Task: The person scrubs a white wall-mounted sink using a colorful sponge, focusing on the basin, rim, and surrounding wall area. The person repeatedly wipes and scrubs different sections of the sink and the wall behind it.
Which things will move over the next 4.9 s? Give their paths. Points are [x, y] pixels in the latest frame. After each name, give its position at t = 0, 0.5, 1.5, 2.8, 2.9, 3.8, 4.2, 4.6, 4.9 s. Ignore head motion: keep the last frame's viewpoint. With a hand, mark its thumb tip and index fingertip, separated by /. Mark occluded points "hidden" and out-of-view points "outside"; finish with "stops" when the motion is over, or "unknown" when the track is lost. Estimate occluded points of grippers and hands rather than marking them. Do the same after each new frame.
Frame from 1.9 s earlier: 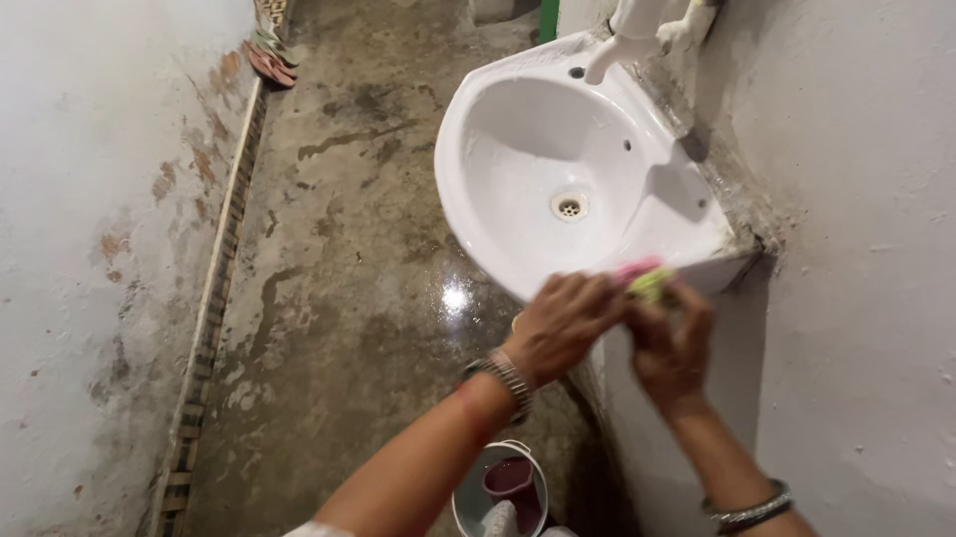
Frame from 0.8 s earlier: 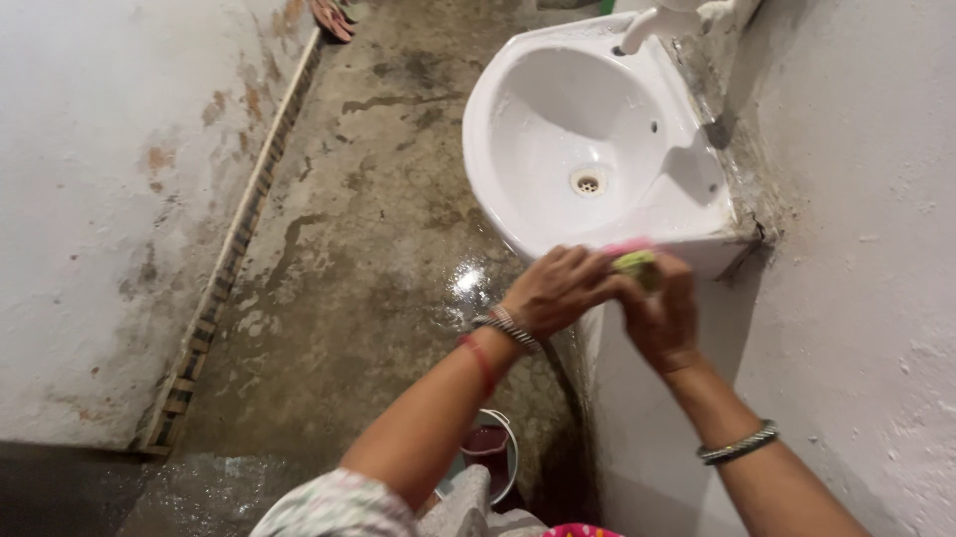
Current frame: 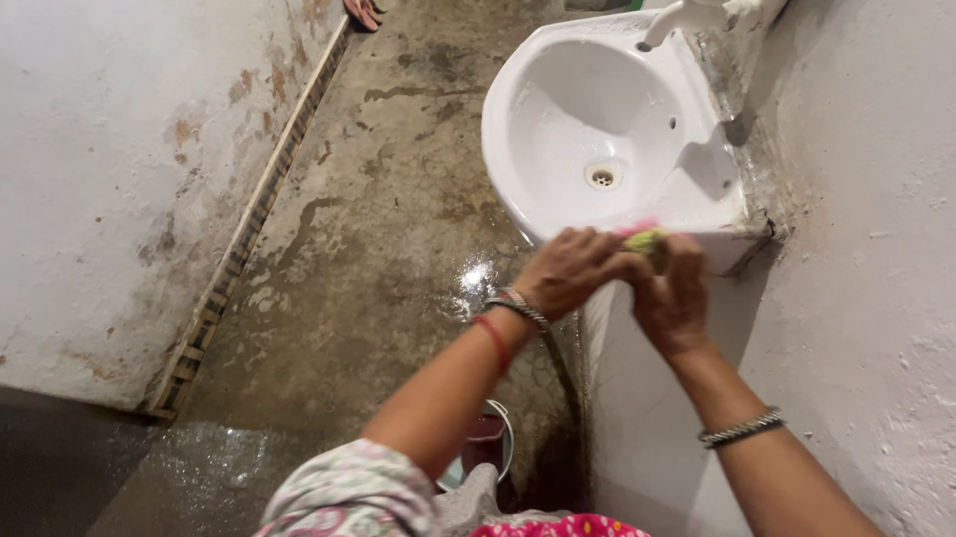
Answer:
pink and yellow scrubbing cloth: [641, 239] [690, 235] [717, 237] [539, 226] [536, 221] [589, 248] [685, 247] [600, 247] [709, 246]
left hand: [614, 269]/[633, 255] [657, 265]/[686, 249] [647, 278]/[697, 234] [522, 279]/[528, 223] [519, 278]/[525, 220] [536, 296]/[573, 252] [612, 295]/[659, 257] [549, 303]/[584, 253] [651, 293]/[692, 249]
right hand: [624, 261]/[623, 250] [662, 266]/[673, 256] [702, 262]/[737, 218] [537, 258]/[533, 218] [538, 257]/[529, 215] [609, 263]/[576, 235] [649, 267]/[673, 226] [599, 264]/[584, 233] [682, 269]/[702, 233]

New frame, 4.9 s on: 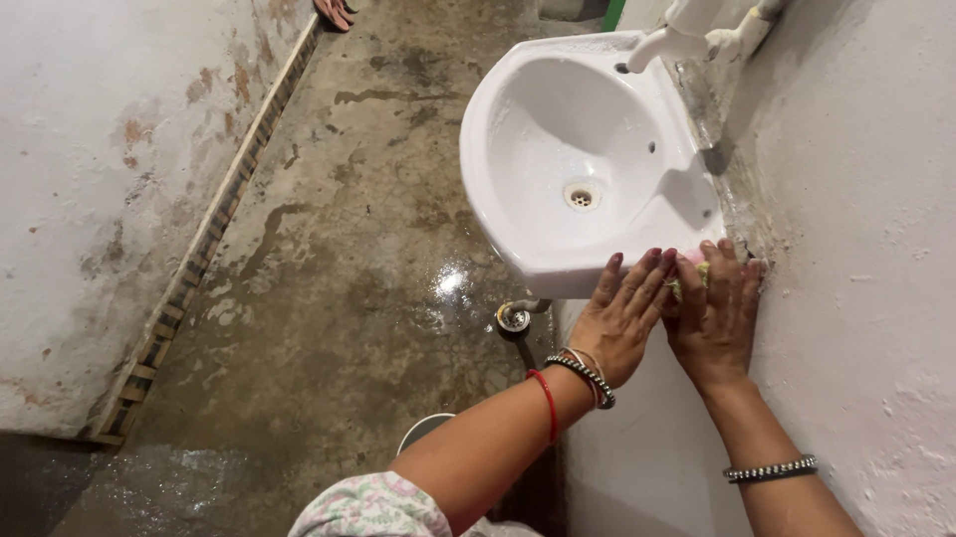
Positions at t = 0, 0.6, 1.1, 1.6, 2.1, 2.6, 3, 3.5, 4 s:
pink and yellow scrubbing cloth: [690, 270] [609, 272] [577, 271] [538, 240] [606, 315] [661, 327] [563, 310] [606, 317] [651, 313]
left hand: [634, 317]/[674, 272] [556, 325]/[592, 281] [525, 309]/[566, 263] [475, 270]/[498, 264] [530, 279]/[568, 294] [632, 336]/[638, 331] [551, 325]/[550, 315] [588, 341]/[589, 321] [639, 330]/[639, 318]
right hand: [664, 291]/[684, 257] [596, 294]/[599, 255] [562, 276]/[580, 242] [541, 256]/[572, 222] [652, 307]/[628, 286] [694, 317]/[676, 295] [603, 311]/[588, 299] [637, 302]/[630, 288] [686, 302]/[673, 284]

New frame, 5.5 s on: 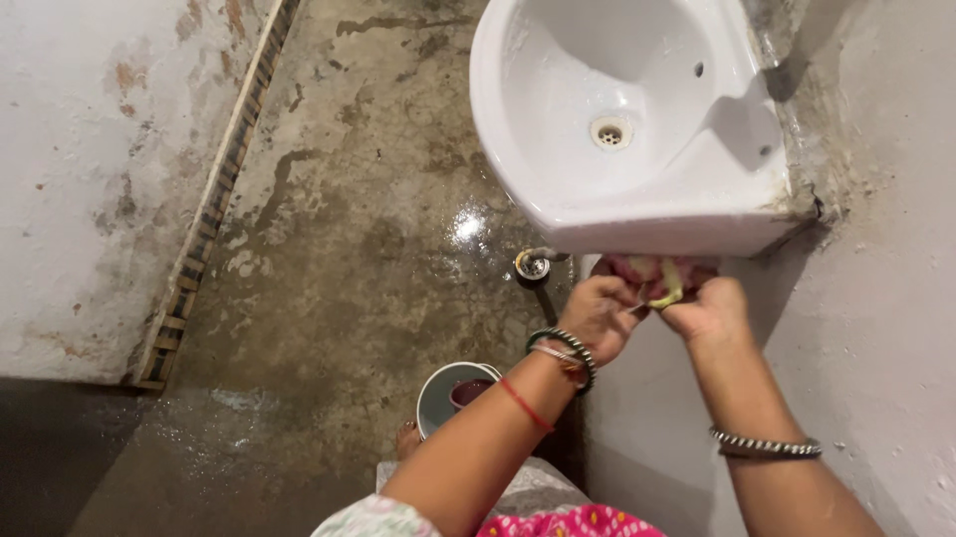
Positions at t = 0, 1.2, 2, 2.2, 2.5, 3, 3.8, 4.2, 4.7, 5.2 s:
pink and yellow scrubbing cloth: [659, 277] [573, 278] [537, 229] [547, 264] [520, 223] [510, 227] [534, 281] [508, 220] [517, 260] [494, 127]
left hand: [632, 290]/[627, 281] [529, 204]/[570, 221] [498, 174]/[535, 187] [532, 203]/[566, 228] [481, 143]/[532, 182] [465, 142]/[516, 190] [492, 180]/[544, 239] [455, 130]/[511, 175] [474, 152]/[524, 217] [468, 30]/[510, 84]
right hand: [689, 264]/[672, 242] [588, 297]/[598, 279] [557, 252]/[568, 242] [576, 278]/[584, 270] [550, 257]/[560, 251] [536, 273]/[548, 271] [574, 311]/[584, 306] [531, 261]/[561, 250] [536, 296]/[560, 289] [496, 178]/[524, 174]

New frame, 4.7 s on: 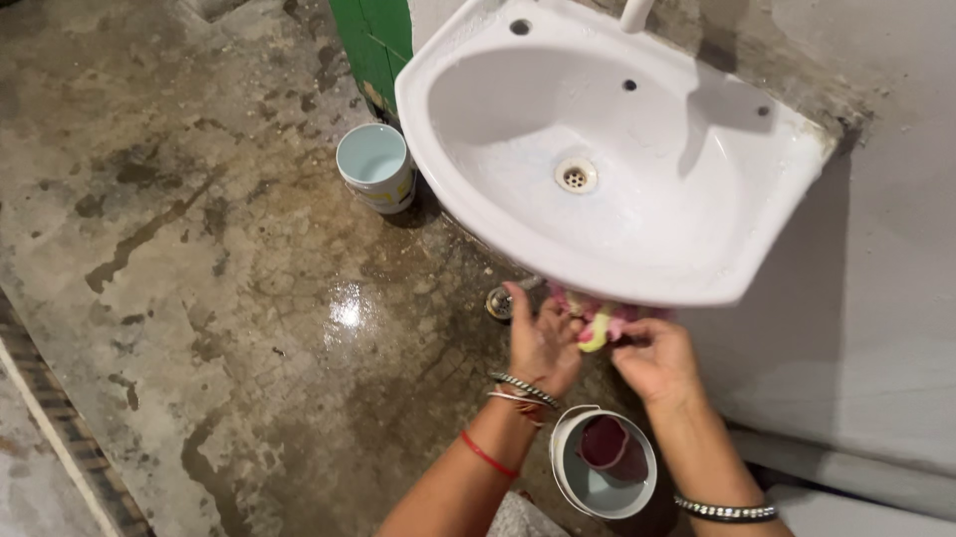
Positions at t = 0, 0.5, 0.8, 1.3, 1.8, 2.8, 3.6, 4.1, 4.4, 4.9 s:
pink and yellow scrubbing cloth: [600, 321] [460, 241] [463, 231] [424, 161] [442, 151] [427, 100] [427, 125] [445, 92] [446, 171] [532, 238]
left hand: [499, 281]/[576, 287] [375, 190]/[451, 200] [392, 174]/[457, 186] [354, 93]/[427, 113] [409, 156]/[420, 118] [427, 136]/[421, 95] [431, 169]/[452, 111] [425, 118]/[450, 77] [468, 209]/[478, 154] [437, 176]/[464, 132]
right hand: [633, 328]/[628, 304] [492, 273]/[502, 249] [488, 269]/[514, 243] [435, 203]/[462, 176] [443, 201]/[462, 186] [444, 160]/[447, 95] [458, 176]/[461, 141] [432, 145]/[456, 110] [480, 215]/[479, 181] [458, 186]/[468, 153]

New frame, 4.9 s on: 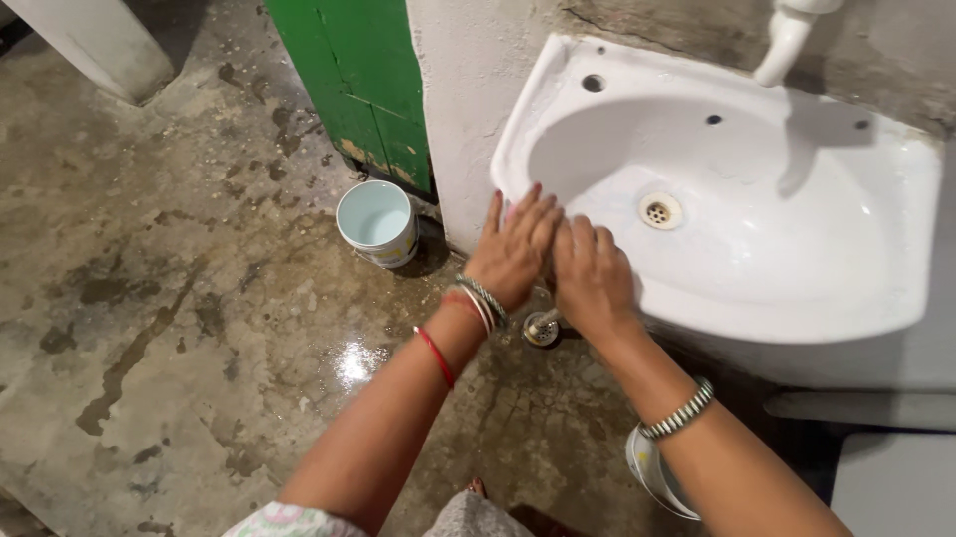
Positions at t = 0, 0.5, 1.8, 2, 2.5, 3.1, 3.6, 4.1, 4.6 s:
pink and yellow scrubbing cloth: [672, 303] [796, 360] [693, 329] [750, 331] [682, 322] [515, 134] [529, 104] [520, 136] [528, 118]
left hand: [536, 252]/[559, 204] [775, 343]/[786, 284] [688, 328]/[680, 285] [734, 319]/[725, 293] [715, 352]/[673, 273] [519, 107]/[500, 103] [538, 141]/[531, 147] [507, 118]/[481, 113] [479, 136]/[479, 139]
right hand: [561, 258]/[569, 225] [787, 337]/[793, 301] [717, 334]/[709, 292] [767, 331]/[759, 290] [678, 363]/[693, 281] [515, 174]/[517, 115] [522, 128]/[522, 109] [508, 124]/[522, 130] [515, 118]/[525, 117]

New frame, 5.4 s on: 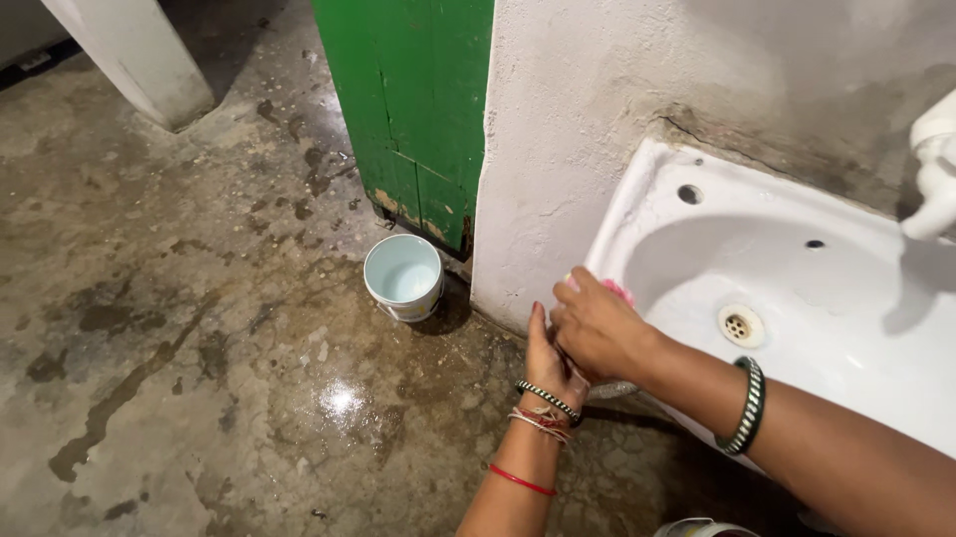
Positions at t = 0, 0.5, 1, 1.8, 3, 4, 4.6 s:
pink and yellow scrubbing cloth: [611, 295] [716, 434] [837, 480] [661, 379] [629, 297] [933, 512] [950, 467]
left hand: [532, 305]/[585, 301] [657, 407]/[640, 375] outside/[822, 450] [687, 402]/[658, 336] [618, 305]/[612, 282] [948, 532]/[899, 442] outside/[947, 430]
right hand: [580, 351]/[593, 336] [728, 502]/[700, 482] [842, 514]/[850, 476] [651, 393]/[671, 338] [610, 351]/[638, 307] outside/[927, 456] outside

